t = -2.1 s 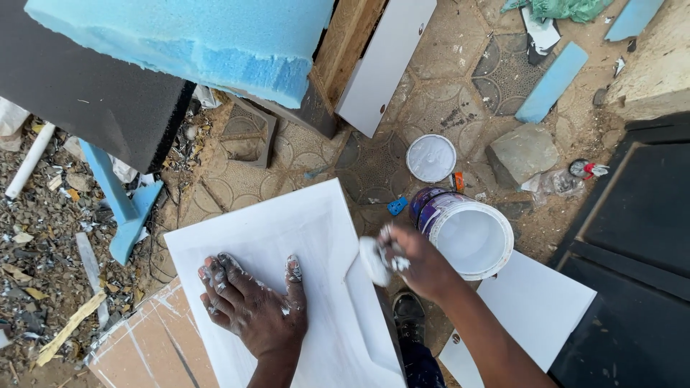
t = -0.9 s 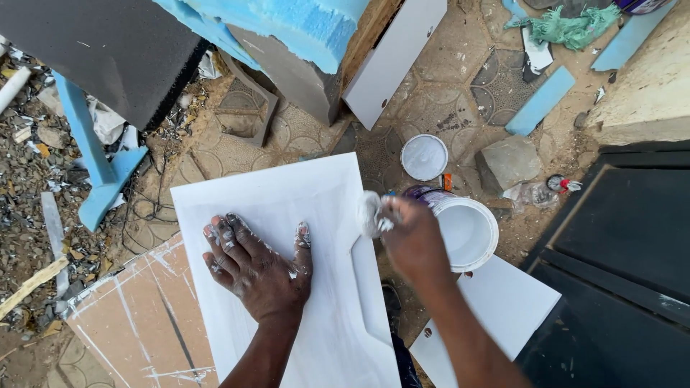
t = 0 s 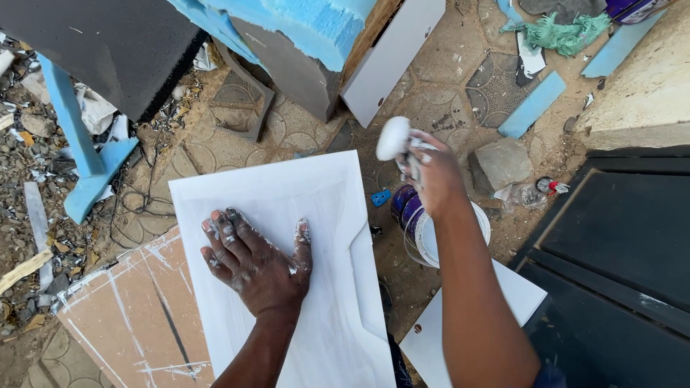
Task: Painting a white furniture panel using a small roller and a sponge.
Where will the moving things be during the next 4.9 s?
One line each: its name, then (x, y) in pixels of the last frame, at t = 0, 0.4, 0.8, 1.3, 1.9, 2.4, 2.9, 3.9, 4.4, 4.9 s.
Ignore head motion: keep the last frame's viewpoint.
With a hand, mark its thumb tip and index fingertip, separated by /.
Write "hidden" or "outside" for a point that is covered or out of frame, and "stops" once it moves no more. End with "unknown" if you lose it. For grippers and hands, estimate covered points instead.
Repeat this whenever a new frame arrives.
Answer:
white paint-soaked sponge: (394, 138) (384, 258) (387, 267) (350, 146) (376, 238) (393, 287) (341, 236) (470, 242) (452, 219) (458, 228)
left hand: (302, 229)/(233, 216) (302, 230)/(231, 213) (303, 234)/(233, 211) (306, 230)/(238, 208) (307, 224)/(238, 208) (306, 221)/(239, 204) (308, 219)/(242, 203) (438, 338)/(437, 312) (501, 336)/(493, 311) (508, 329)/(487, 302)
right hand: (412, 146)/(404, 129) (401, 243)/(396, 237) (401, 258)/(391, 251) (360, 146)/(366, 131) (386, 249)/(391, 244) (415, 277)/(395, 274) (343, 237)/(352, 223) (488, 259)/(483, 238) (457, 217)/(459, 214) (472, 218)/(467, 219)

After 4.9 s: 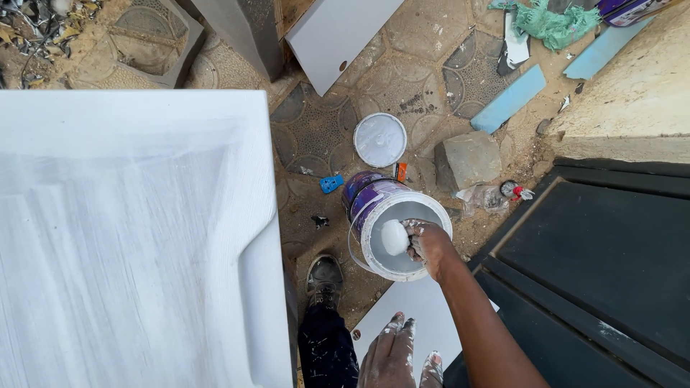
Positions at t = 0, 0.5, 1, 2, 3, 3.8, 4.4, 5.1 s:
white paint-soaked sponge: (395, 237) (388, 249) (398, 241) (306, 230) (304, 296) (296, 320) (378, 275) (346, 244)
left hand: (426, 365)/(409, 330) (426, 368)/(416, 340) (387, 379)/(382, 378) (169, 265)/(167, 296) (188, 259)/(179, 304) (192, 258)/(178, 305) (189, 286)/(189, 282) (180, 254)/(166, 314)
right hand: (411, 229)/(406, 228) (400, 235)/(392, 240) (412, 227)/(401, 225) (323, 248)/(329, 219) (314, 309)/(299, 297) (318, 336)/(285, 326) (386, 279)/(368, 256) (350, 224)/(335, 225)

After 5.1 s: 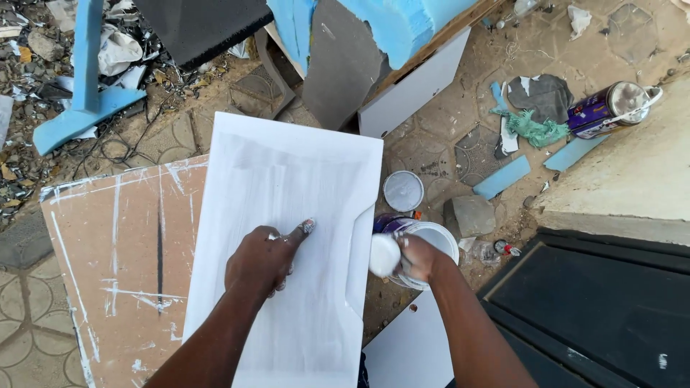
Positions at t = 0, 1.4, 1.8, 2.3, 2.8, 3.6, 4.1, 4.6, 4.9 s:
white paint-soaked sponge: (384, 254) (391, 224) (371, 226) (369, 240) (374, 317) (383, 305) (362, 279) (393, 175) (377, 244)
left hand: (309, 221)/(289, 259) (318, 222)/(301, 256) (317, 221)/(299, 255) (297, 249)/(295, 244) (296, 237)/(289, 253) (305, 227)/(292, 250) (305, 227)/(289, 256) (308, 225)/(286, 266) (309, 224)/(285, 263)
right hand: (390, 239)/(377, 240) (406, 217)/(401, 212) (374, 227)/(380, 222) (368, 241)/(372, 243) (381, 317)/(376, 322) (403, 304)/(400, 294) (360, 280)/(367, 278) (404, 177)/(398, 179) (376, 236)/(369, 239)

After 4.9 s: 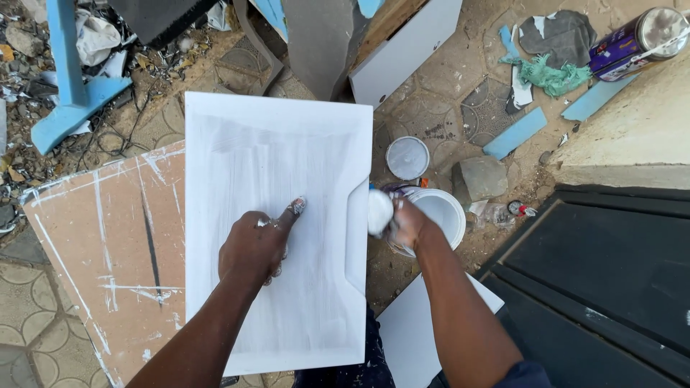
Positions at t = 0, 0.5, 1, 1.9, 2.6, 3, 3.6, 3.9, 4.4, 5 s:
white paint-soaked sponge: (378, 212) (379, 185) (374, 158) (380, 194) (340, 130) (340, 309) (343, 94) (412, 112) (394, 250) (372, 330)
left hand: (297, 201)/(278, 245) (295, 202)/(278, 245) (295, 203)/(285, 244) (294, 208)/(285, 235) (286, 233)/(284, 216) (292, 198)/(286, 240) (296, 198)/(286, 240) (295, 201)/(284, 239) (270, 212)/(256, 217) (283, 264)/(262, 264)
right hand: (376, 204)/(370, 207) (391, 186)/(389, 182) (395, 173)/(389, 160) (391, 211)/(389, 202) (348, 126)/(349, 118) (347, 320)/(347, 306) (352, 76)/(345, 77) (432, 105)/(422, 101) (410, 247)/(400, 232) (385, 327)/(380, 316)

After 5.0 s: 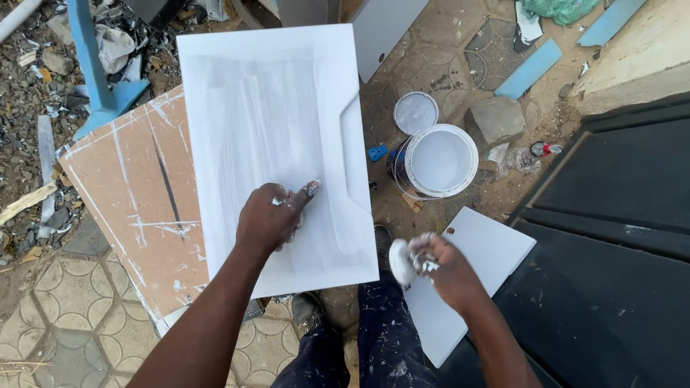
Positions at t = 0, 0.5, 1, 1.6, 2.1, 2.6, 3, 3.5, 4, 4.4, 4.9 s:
white paint-soaked sponge: (401, 262) (431, 210) (448, 167) (443, 160) (445, 159) (445, 159) (447, 157) (443, 162) (452, 171) (464, 165) (386, 215)
white panel with recessed handle: (281, 165) (281, 165) (281, 165) (281, 165) (281, 165) (281, 165) (281, 165) (281, 165) (281, 165) (281, 165) (318, 145)
left hand: (306, 188)/(287, 199) (389, 267)/(399, 269) (452, 221)/(457, 215) (476, 222)/(452, 210) (478, 232)/(453, 218) (476, 241)/(452, 225) (478, 256)/(452, 238) (483, 260)/(460, 240) (485, 265)/(464, 246) (475, 255)/(482, 243) (269, 270)/(238, 278)
right hand: (415, 257)/(408, 248) (446, 221)/(445, 199) (461, 173)/(458, 160) (450, 162)/(452, 158) (452, 159)/(450, 158) (463, 158)/(455, 156) (454, 157)/(452, 155) (458, 158)/(450, 154) (460, 155)/(460, 165) (464, 150)/(456, 157) (406, 199)/(383, 188)

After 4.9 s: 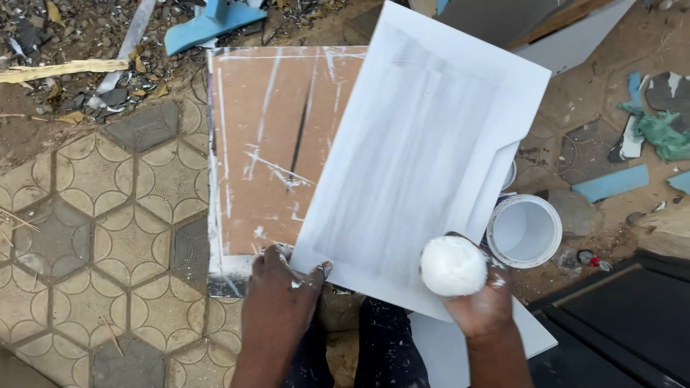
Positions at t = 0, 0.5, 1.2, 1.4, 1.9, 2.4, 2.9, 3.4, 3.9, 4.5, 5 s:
white paint-soaked sponge: (453, 266) (451, 236) (437, 190) (420, 235) (405, 260) (520, 105) (528, 102) (493, 138) (393, 276) (351, 283) (536, 263)
white panel with recessed handle: (420, 167) (396, 160) (403, 162) (391, 174) (400, 153) (394, 181) (407, 164) (405, 167) (410, 170) (412, 162) (370, 153)
left hand: (321, 265)/(280, 256) (274, 244)/(267, 232) (349, 161)/(338, 178) (363, 174)/(337, 196) (369, 159)/(344, 179) (351, 189)/(341, 199) (364, 176)/(350, 191) (370, 175)/(350, 199) (366, 179)/(349, 204) (379, 163)/(357, 192) (498, 329)/(492, 328)
right hand: (484, 262)/(461, 239) (476, 243)/(452, 221) (429, 214)/(428, 210) (421, 239)/(424, 239) (417, 258)/(416, 252) (532, 113)/(532, 104) (530, 123)/(534, 116) (490, 148)/(493, 148) (422, 251)/(425, 241) (368, 279)/(362, 267) (551, 287)/(555, 264)

